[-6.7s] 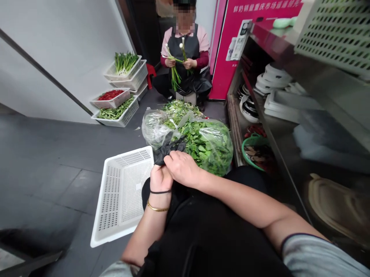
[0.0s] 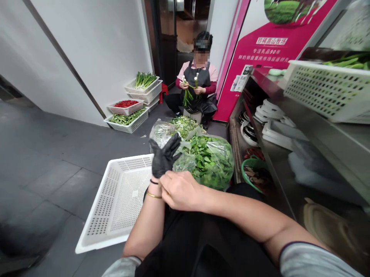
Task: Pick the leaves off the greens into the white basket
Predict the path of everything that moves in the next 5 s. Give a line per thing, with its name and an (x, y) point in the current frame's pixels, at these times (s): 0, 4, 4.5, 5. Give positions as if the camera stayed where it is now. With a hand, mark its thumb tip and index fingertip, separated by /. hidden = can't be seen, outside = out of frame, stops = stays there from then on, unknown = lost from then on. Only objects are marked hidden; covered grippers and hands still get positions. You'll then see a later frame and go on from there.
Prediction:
black disposable glove: hidden (240, 152) (217, 148) (207, 157)
right hand: (165, 189)/(164, 187) (250, 147)/(251, 151) (225, 128)/(221, 133) (214, 153)/(212, 155)

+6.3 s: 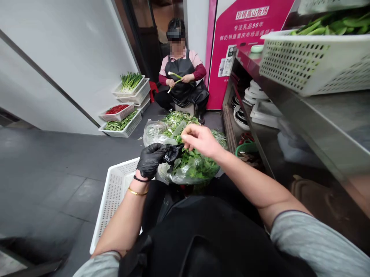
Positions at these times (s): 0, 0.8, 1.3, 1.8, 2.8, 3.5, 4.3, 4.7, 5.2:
black disposable glove: (172, 153) (172, 142) (168, 145) (158, 146) (162, 150) (161, 142) (168, 149) (173, 154) (172, 145)
left hand: (172, 148)/(169, 150) (174, 152)/(171, 149) (169, 157)/(168, 152) (166, 160)/(164, 154) (169, 155)/(169, 150) (166, 152)/(165, 151) (168, 155)/(166, 148) (169, 161)/(169, 159) (173, 154)/(173, 153)
right hand: (179, 142)/(177, 144) (176, 149)/(177, 145) (169, 150)/(167, 148) (160, 151)/(160, 154) (164, 154)/(164, 156) (158, 145)/(158, 147) (170, 163)/(170, 163) (169, 167)/(166, 166) (163, 150)/(164, 150)

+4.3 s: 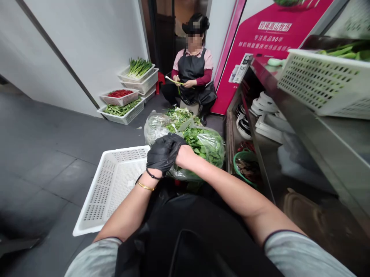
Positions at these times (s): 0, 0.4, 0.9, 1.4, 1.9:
black disposable glove: (175, 142) (178, 148) (181, 139) (189, 132) (196, 134)
left hand: (176, 148)/(175, 141) (175, 154)/(173, 153) (183, 147)/(182, 147) (187, 144)/(184, 141) (193, 154)/(194, 155)
right hand: (175, 156)/(173, 157) (172, 161)/(169, 160) (171, 142)/(170, 143) (191, 124)/(179, 127) (200, 124)/(185, 122)

